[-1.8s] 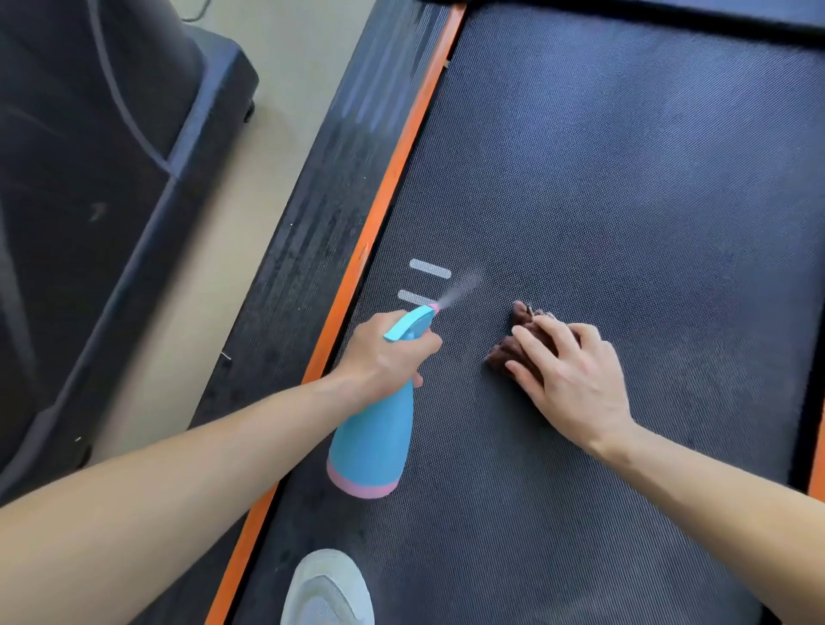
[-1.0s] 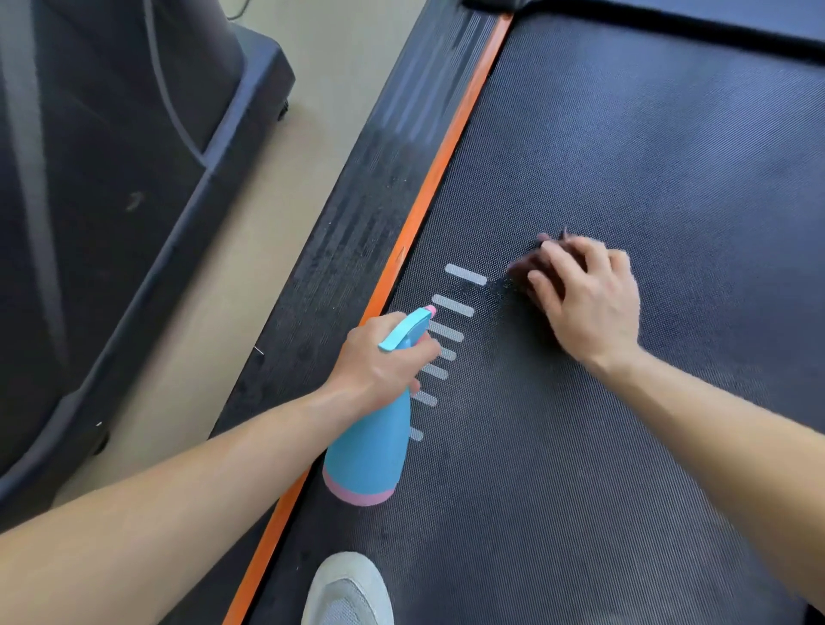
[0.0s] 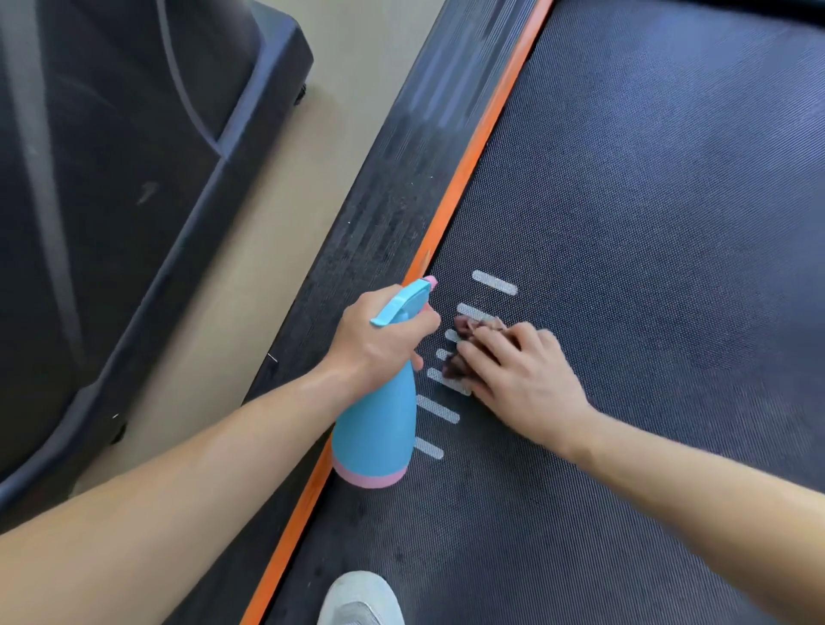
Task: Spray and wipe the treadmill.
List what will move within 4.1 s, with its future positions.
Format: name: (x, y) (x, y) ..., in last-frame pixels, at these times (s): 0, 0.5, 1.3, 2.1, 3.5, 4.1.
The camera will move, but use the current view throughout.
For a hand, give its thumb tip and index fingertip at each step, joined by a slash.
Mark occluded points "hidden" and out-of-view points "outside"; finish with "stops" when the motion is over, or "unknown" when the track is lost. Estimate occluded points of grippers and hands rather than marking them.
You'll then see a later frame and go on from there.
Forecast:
blue and pink spray bottle: (379, 406) (378, 395) (436, 362) (448, 349) (625, 424) (646, 456)
brown cloth: (467, 345) (452, 338) (547, 255) (674, 187) (712, 450) (742, 533)
left hand: (434, 315)/(437, 314) (432, 305)/(434, 305) (495, 281)/(496, 273) (507, 270)/(503, 276) (744, 394)/(750, 392) (772, 445)/(729, 439)
right hand: (464, 371)/(474, 345) (448, 358)/(463, 338) (541, 276)/(555, 256) (666, 194)/(688, 170) (698, 467)/(724, 445) (721, 548)/(759, 531)

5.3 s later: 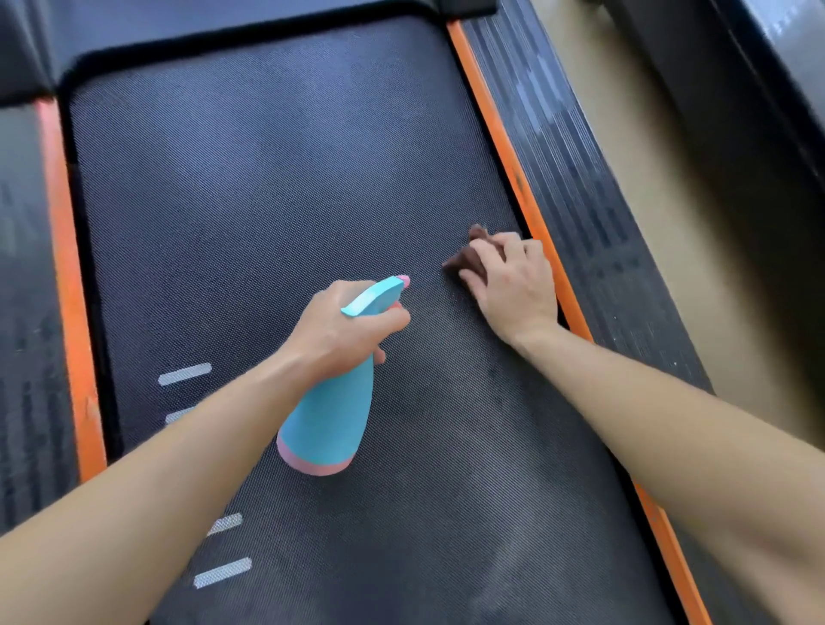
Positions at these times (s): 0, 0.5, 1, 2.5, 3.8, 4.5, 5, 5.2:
blue and pink spray bottle: (335, 396) (342, 342) (339, 344) (343, 413) (369, 452) (313, 477) (281, 419) (283, 411)
brown cloth: (469, 254) (455, 289) (454, 288) (467, 218) (492, 415) (467, 265) (398, 339) (405, 238)
left hand: (407, 316)/(402, 319) (377, 258)/(373, 262) (370, 303)/(364, 262) (383, 358)/(410, 294) (416, 395)/(415, 387) (359, 418)/(379, 386) (316, 359)/(332, 322) (320, 350)/(333, 288)
right hand: (466, 268)/(480, 250) (452, 303)/(465, 283) (453, 301)/(467, 280) (466, 237)/(488, 224) (488, 436)/(500, 405) (460, 276)/(477, 253) (398, 348)/(410, 329) (403, 255)/(421, 233)

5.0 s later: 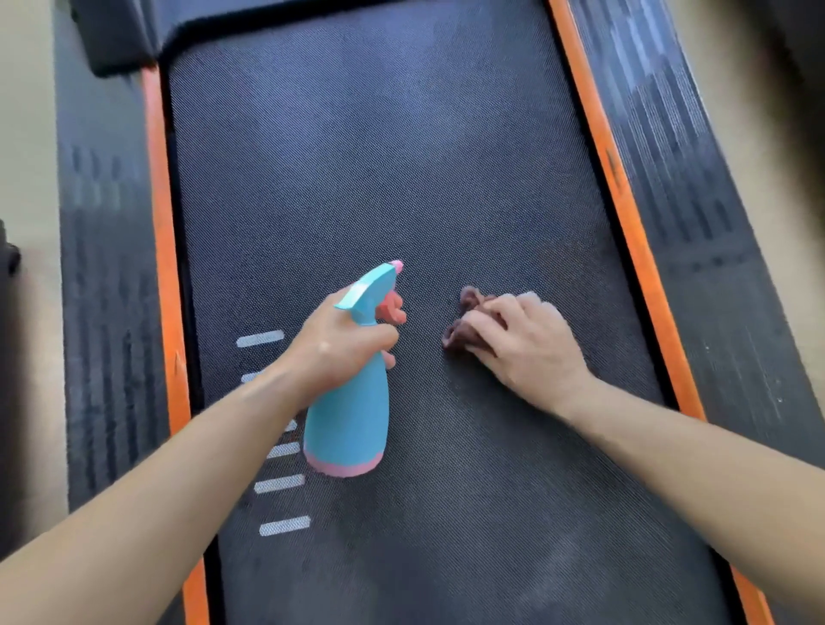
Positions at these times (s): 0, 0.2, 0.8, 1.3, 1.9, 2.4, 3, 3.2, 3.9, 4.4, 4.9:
blue and pink spray bottle: (352, 393) (355, 386) (372, 384) (428, 371) (429, 353) (443, 400) (479, 577) (465, 595) (518, 493) (529, 554) (489, 585)
brown cloth: (465, 325) (481, 221) (488, 209) (535, 269) (562, 262) (545, 406) (547, 416) (543, 417) (598, 479) stops
left hand: (390, 338)/(406, 302) (395, 329)/(410, 268) (409, 329)/(430, 265) (471, 322)/(505, 267) (472, 300)/(500, 240) (474, 347)/(487, 291) (523, 505)/(525, 394) (500, 514)/(523, 430) (574, 450)/(585, 431) (580, 485)/(589, 489) (537, 516)/(542, 503)
right hand: (465, 334)/(477, 316) (477, 238)/(497, 217) (484, 227)/(506, 207) (531, 284)/(550, 268) (560, 274)/(586, 269) (547, 432)/(569, 406) (541, 446)/(556, 407) (538, 444)/(556, 411) (599, 499)/(612, 473) stops

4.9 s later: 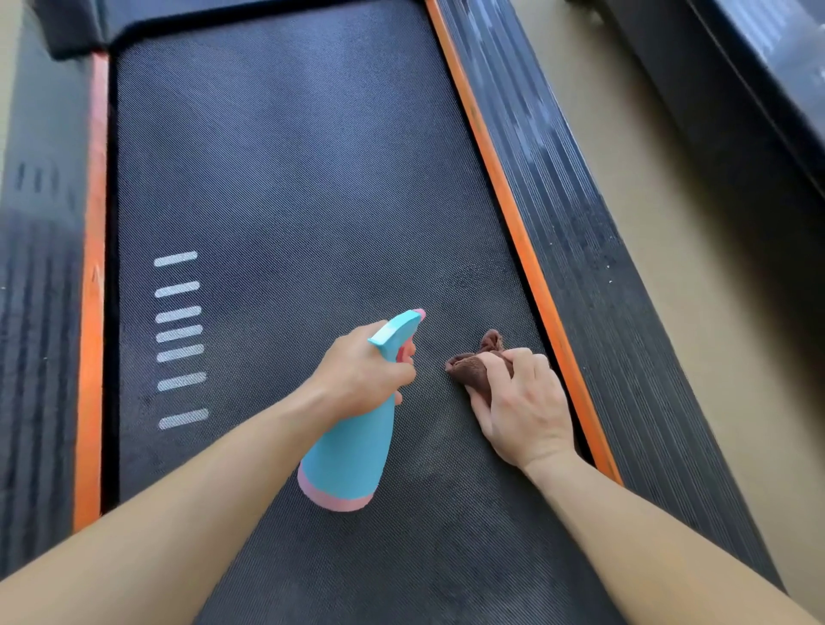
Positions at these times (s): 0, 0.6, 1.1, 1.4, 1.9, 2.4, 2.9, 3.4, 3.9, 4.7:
blue and pink spray bottle: (356, 432) (352, 409) (336, 341) (315, 364) (319, 364) (282, 407) (255, 435) (174, 433) (169, 430) (118, 501)
brown cloth: (474, 366) (485, 302) (440, 195) (454, 306) (438, 217) (398, 236) (383, 243) (337, 297) (295, 309) (290, 304)
left hand: (400, 371)/(406, 363) (398, 346)/(407, 321) (365, 282)/(380, 257) (356, 303)/(366, 286) (353, 305)/(364, 282) (320, 343)/(338, 315) (286, 370)/(305, 340) (207, 358)/(225, 308) (186, 355)/(208, 327) (138, 406)/(125, 414)
right hand: (472, 380)/(489, 362) (478, 315)/(500, 296) (440, 200)/(460, 183) (458, 317)/(477, 306) (436, 229)/(458, 208) (398, 246)/(416, 225) (382, 254)/(405, 232) (343, 319)/(356, 287) (308, 331)/(311, 301) (295, 320)/(304, 292)

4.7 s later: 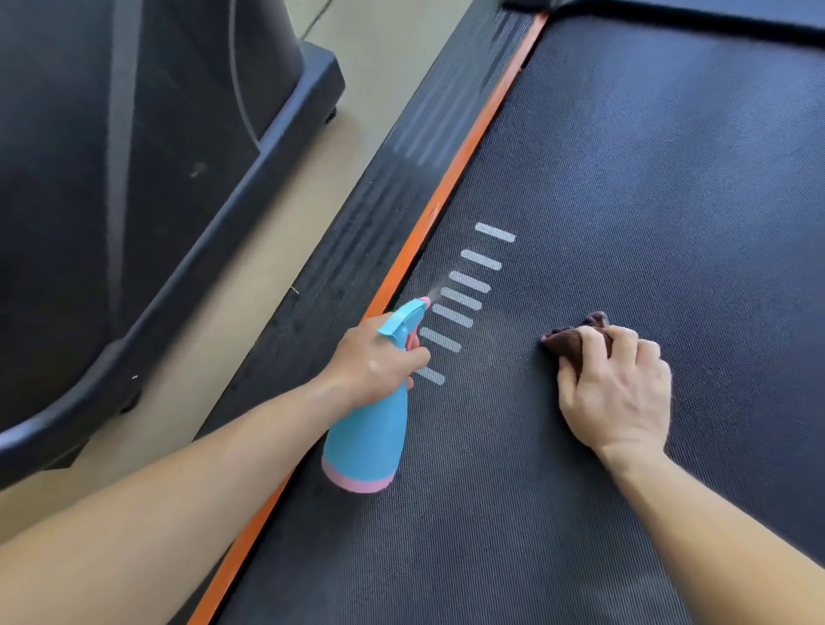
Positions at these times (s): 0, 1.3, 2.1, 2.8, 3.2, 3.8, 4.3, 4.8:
blue and pink spray bottle: (371, 415) (333, 410) (326, 404) (317, 419) (331, 415) (343, 410) (319, 409) (331, 432)
brown cloth: (571, 340) (445, 289) (451, 231) (445, 229) (451, 264) (500, 232) (414, 357) (424, 378)
left hand: (421, 350)/(412, 351) (367, 344)/(384, 308) (364, 336)/(377, 292) (355, 356)/(369, 310) (360, 353)/(380, 299) (373, 352)/(397, 301) (352, 355)/(373, 312) (363, 372)/(390, 324)
right hand: (567, 359)/(591, 338) (452, 301)/(469, 278) (453, 239)/(475, 225) (448, 241)/(469, 229) (455, 280)/(476, 262) (497, 247)/(524, 234) (417, 381)/(429, 355) (436, 399)/(442, 370)

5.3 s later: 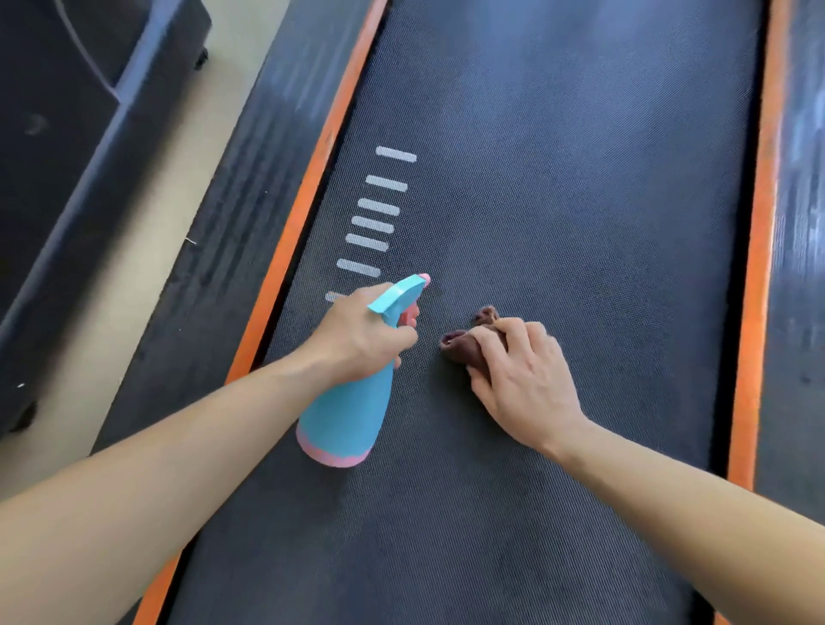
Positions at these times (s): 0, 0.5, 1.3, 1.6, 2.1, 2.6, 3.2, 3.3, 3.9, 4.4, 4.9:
blue and pink spray bottle: (353, 392) (339, 410) (317, 364) (321, 356) (336, 350) (341, 355) (340, 358) (341, 356) (419, 374) (372, 375) (283, 452)
brown cloth: (467, 343) (478, 369) (412, 316) (463, 182) (448, 202) (456, 207) (482, 201) (470, 236) (525, 336) (503, 227) (408, 242)
left hand: (410, 335)/(417, 314) (397, 349)/(399, 342) (356, 297)/(366, 277) (370, 293)/(369, 289) (374, 289)/(386, 276) (381, 291)/(398, 264) (381, 294)/(400, 268) (385, 294)/(406, 261) (483, 322)/(494, 302) (431, 320)/(434, 312) (331, 374)/(336, 367)
right hand: (473, 367)/(480, 337) (486, 391)/(492, 360) (419, 335)/(427, 310) (463, 196)/(486, 173) (449, 219)/(469, 197) (458, 223)/(478, 203) (483, 219)/(504, 198) (476, 254)/(495, 232) (530, 353)/(547, 331) (503, 245)/(525, 229) (411, 257)/(431, 236)

